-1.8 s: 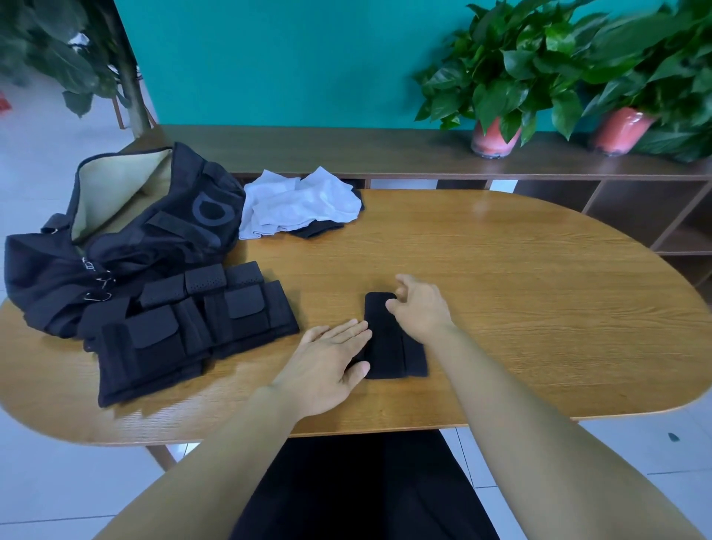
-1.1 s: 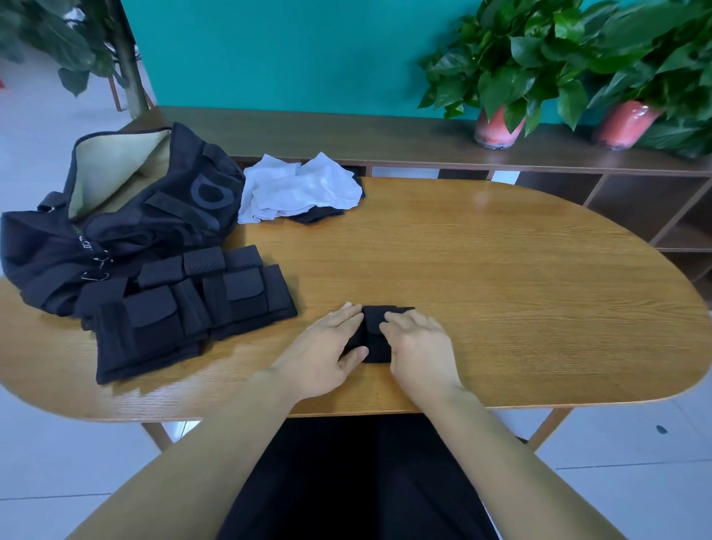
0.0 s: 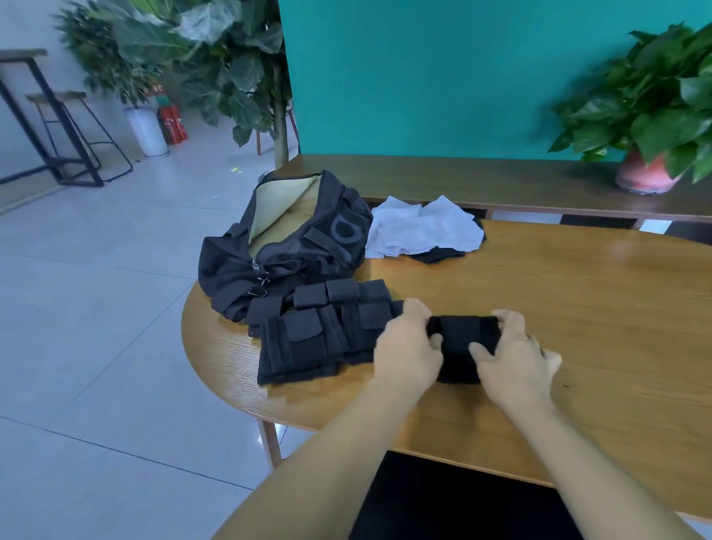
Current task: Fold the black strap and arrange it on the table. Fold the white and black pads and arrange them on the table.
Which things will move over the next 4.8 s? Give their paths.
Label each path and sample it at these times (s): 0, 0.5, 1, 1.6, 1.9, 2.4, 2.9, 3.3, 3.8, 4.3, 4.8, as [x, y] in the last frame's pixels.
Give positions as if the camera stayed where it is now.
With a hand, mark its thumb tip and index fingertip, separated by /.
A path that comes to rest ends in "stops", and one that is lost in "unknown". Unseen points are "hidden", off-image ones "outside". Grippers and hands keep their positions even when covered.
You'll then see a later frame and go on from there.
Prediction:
black strap: [461, 347] [367, 313] [371, 318] [390, 326] [362, 317] stops
white knee pad: [432, 232] [432, 232] [432, 232] [432, 232] [432, 232] [426, 228] [449, 247] [474, 258] [480, 258] [523, 301] [576, 363]
white knee pad: [443, 207] [443, 207] [443, 207] [443, 207] [443, 207] [443, 207] [460, 219] [486, 228] [481, 251] stops
white knee pad: [387, 223] [387, 223] [387, 223] [387, 223] [387, 223] [387, 223] [401, 236] [418, 246] [416, 255] stops
left hand: [433, 328]/[423, 313] [349, 304]/[331, 281] [351, 321]/[360, 306] [375, 301]/[397, 278] [407, 279]/[422, 263] [407, 231]/[408, 226] [432, 253]/[434, 246] [453, 269]/[455, 256] [444, 272]/[452, 252] [470, 289]/[487, 266] [524, 348]/[554, 330]
right hand: [475, 339]/[495, 310] [389, 298]/[404, 273] [381, 313]/[378, 294] [418, 304]/[405, 287] [451, 273]/[437, 262] [438, 239]/[434, 217] [459, 262]/[453, 249] [486, 277]/[478, 260] [511, 297]/[511, 287] [544, 350]/[548, 342] [597, 371]/[606, 350]

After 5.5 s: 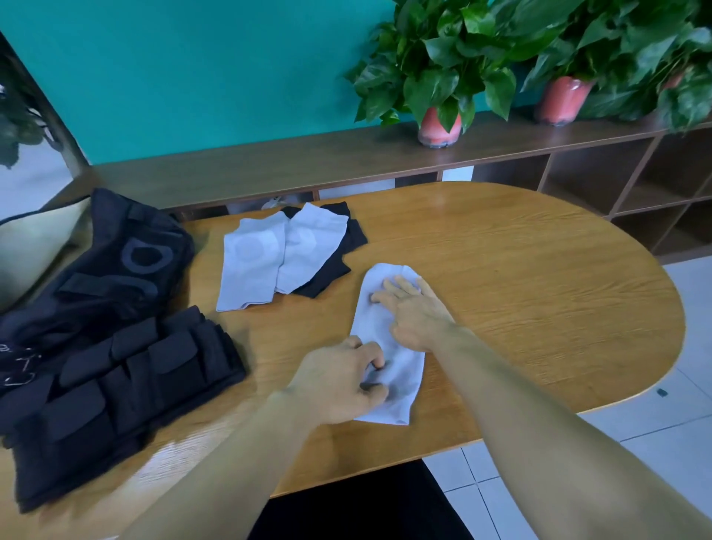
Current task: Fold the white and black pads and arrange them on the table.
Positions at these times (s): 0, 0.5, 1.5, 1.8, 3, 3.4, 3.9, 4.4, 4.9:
white knee pad: [389, 345] [380, 352] [394, 343] [396, 348] [394, 351] [399, 352] [397, 345] [396, 337] [395, 324]
left hand: [386, 381]/[383, 360] [365, 286]/[355, 275] [355, 277]/[363, 254] [368, 298]/[356, 268] [373, 379]/[361, 330] [400, 417]/[394, 397] [381, 385]/[384, 394] [373, 345]/[362, 370] [381, 331]/[362, 339]
right hand: [400, 313]/[372, 289] [406, 280]/[411, 261] [405, 275]/[392, 248] [376, 298]/[390, 269] [424, 379]/[422, 331] [432, 425]/[420, 402] [434, 387]/[422, 370] [428, 342]/[433, 358] [428, 325]/[439, 341]

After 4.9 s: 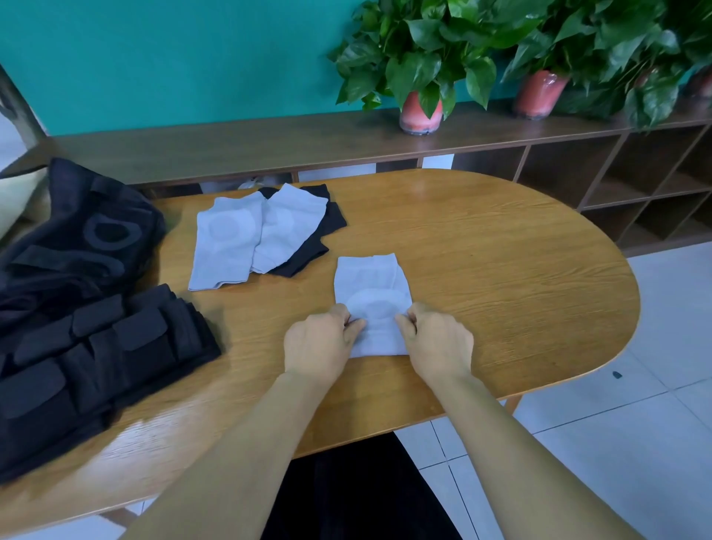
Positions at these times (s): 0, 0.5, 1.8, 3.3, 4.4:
left hand: [359, 314]/[341, 322] [343, 310]/[333, 308] [359, 351]/[358, 313] [360, 315]/[359, 308] [375, 317]/[367, 317]
right hand: [405, 308]/[416, 324] [413, 307]/[424, 316] [387, 351]/[394, 310] [414, 312]/[397, 300] [399, 295]/[377, 288]

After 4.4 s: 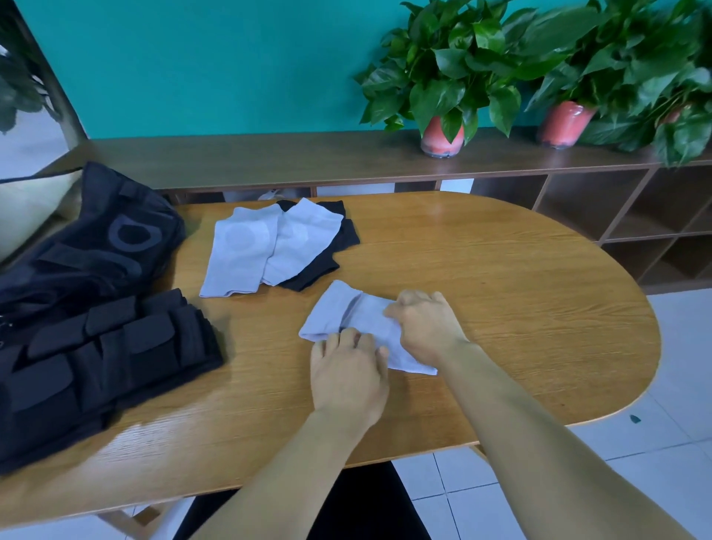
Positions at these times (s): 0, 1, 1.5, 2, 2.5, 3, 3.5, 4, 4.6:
white knee pad: [369, 326] [371, 354] [373, 353] [367, 346] [366, 335] [365, 335] [361, 331] [360, 336] [360, 338]
left hand: [381, 341]/[373, 339] [353, 358]/[360, 351] [353, 399]/[352, 398] [357, 364]/[354, 368] [341, 328]/[338, 341] [318, 334]/[318, 325] [345, 366]/[352, 327] [332, 362]/[342, 362] [340, 367]/[355, 358]
right hand: [408, 319]/[386, 310] [424, 402]/[404, 379] [411, 421]/[396, 385] [409, 364]/[413, 380] [405, 331]/[412, 350] [426, 328]/[433, 336] [374, 383]/[379, 333] [388, 394]/[385, 349] [389, 365]/[372, 354]

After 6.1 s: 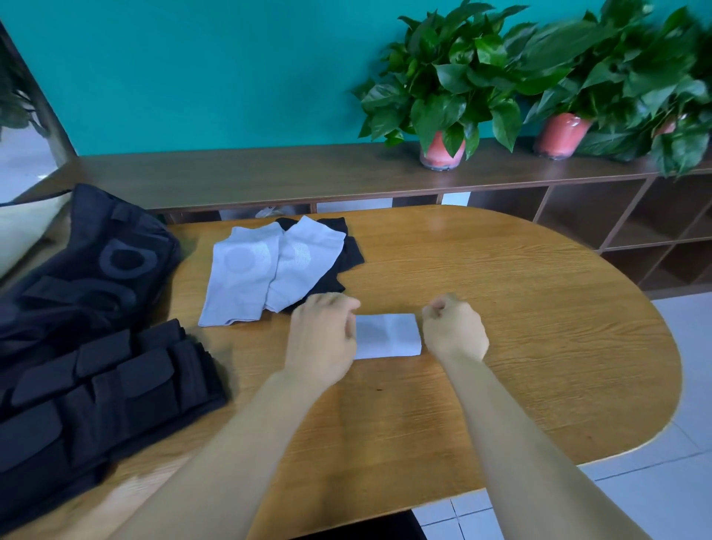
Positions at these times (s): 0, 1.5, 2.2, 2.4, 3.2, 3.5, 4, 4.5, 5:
white knee pad: [382, 335] [461, 292] [479, 280] [471, 280] stops
white knee pad: [304, 259] [304, 259] [304, 259] [304, 259] [293, 256] [305, 260] [365, 345] [379, 345] [381, 364]
left hand: [345, 311]/[358, 299] [444, 285]/[451, 268] [414, 258]/[422, 233] [350, 262]/[357, 235] [228, 307]/[239, 300] [229, 308]/[241, 292] [322, 344]/[327, 316] [369, 369]/[360, 328] [365, 390]/[351, 348]
right hand: [430, 307]/[427, 306] [462, 319]/[466, 306] [478, 300]/[492, 288] [434, 293]/[445, 286] [305, 308]/[284, 294] [350, 283]/[332, 281] [413, 413]/[396, 405] [379, 376]/[383, 334] [406, 385]/[415, 355]

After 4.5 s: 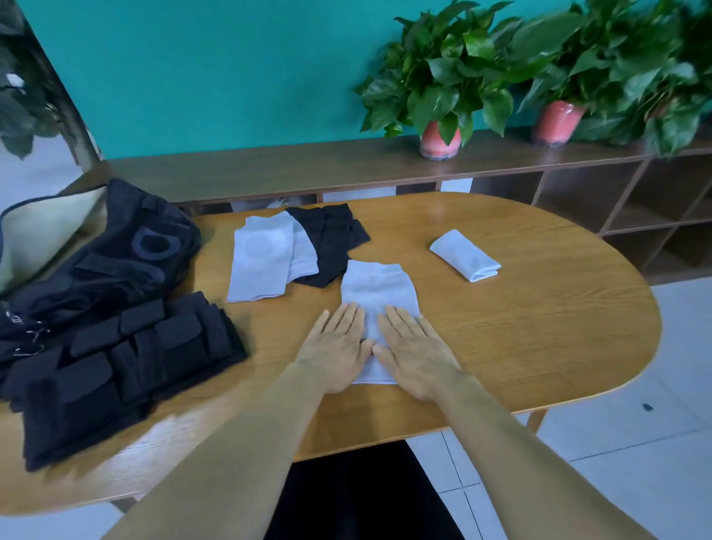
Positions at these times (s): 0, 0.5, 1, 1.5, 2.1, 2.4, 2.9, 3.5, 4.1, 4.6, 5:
white knee pad: [378, 317] [379, 334] [378, 342] [381, 329] [382, 327] [386, 335] [382, 328] [379, 311] [380, 315] [391, 321] [405, 329]
left hand: [368, 334]/[361, 301] [365, 350]/[354, 319] [370, 308]/[364, 275] [373, 316]/[355, 282] [387, 383]/[379, 360] [385, 399]/[379, 369] [364, 348]/[345, 363] [358, 322]/[346, 331] [394, 339]/[381, 319] [376, 348]/[367, 326] [359, 334]/[370, 321]
right hand: [377, 338]/[381, 305] [400, 344]/[410, 323] [372, 301]/[372, 274] [389, 303]/[399, 278] [397, 358]/[393, 336] [422, 400]/[403, 378] [413, 338]/[413, 348] [415, 316]/[423, 322] [389, 354]/[383, 323] [401, 374]/[401, 358] [387, 382]/[382, 372]

